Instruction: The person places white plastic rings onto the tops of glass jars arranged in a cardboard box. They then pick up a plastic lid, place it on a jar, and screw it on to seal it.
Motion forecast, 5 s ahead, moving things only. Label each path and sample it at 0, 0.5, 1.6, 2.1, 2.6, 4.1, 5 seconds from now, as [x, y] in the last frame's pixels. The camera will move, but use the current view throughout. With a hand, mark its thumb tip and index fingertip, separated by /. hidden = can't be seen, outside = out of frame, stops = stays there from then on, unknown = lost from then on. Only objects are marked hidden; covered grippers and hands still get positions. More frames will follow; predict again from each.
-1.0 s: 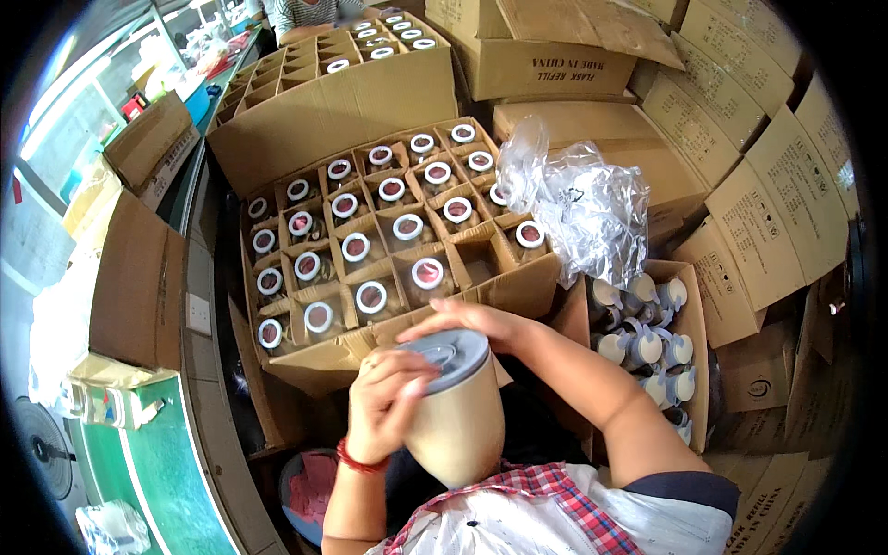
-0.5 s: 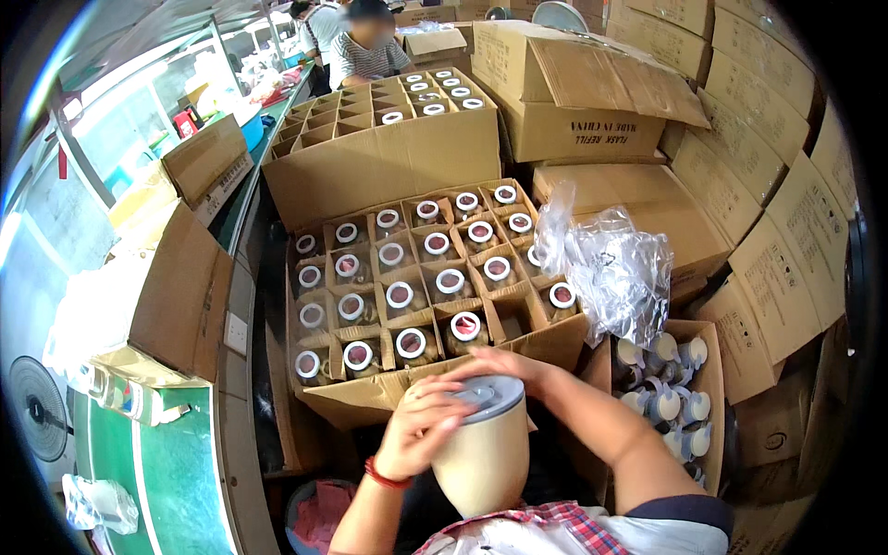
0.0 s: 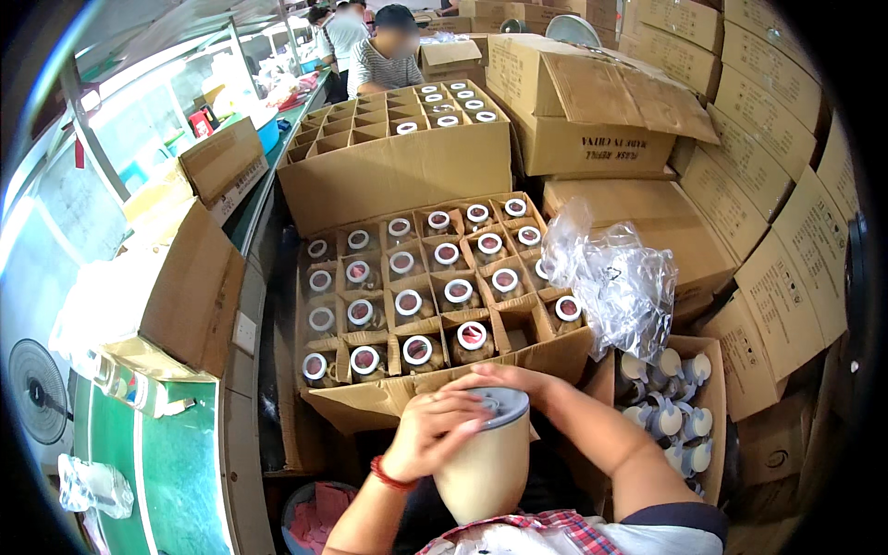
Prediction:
beige flask with gray screw-on base: [481, 451] [487, 447] [483, 448] [484, 441] [482, 436] [499, 485] [479, 455]
left hand: [472, 423]/[480, 419] [478, 419]/[483, 417] [475, 427]/[477, 426] [483, 422]/[481, 409] [459, 416]/[464, 398] [497, 487]/[487, 495] [431, 351]/[446, 378]
right hand: [474, 366]/[449, 388] [478, 357]/[448, 391] [478, 358]/[443, 389] [457, 352]/[422, 384] [473, 346]/[444, 376] [517, 455]/[515, 427] [603, 321]/[599, 315]

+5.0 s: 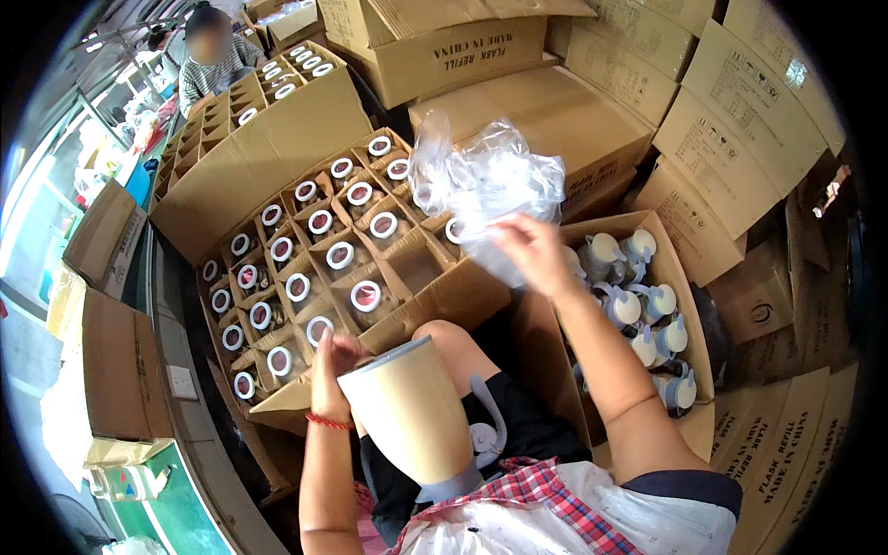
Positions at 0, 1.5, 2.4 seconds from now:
beige flask with gray screw-on base: [413, 419] [408, 421] [366, 433]
clear plastic bag: [497, 222] [378, 399] [378, 435]
left hand: [323, 331]/[349, 352] [417, 510]/[412, 494] [391, 489]/[366, 474]
right hand: [496, 233]/[490, 229] [482, 382]/[486, 379] [643, 420]/[667, 382]

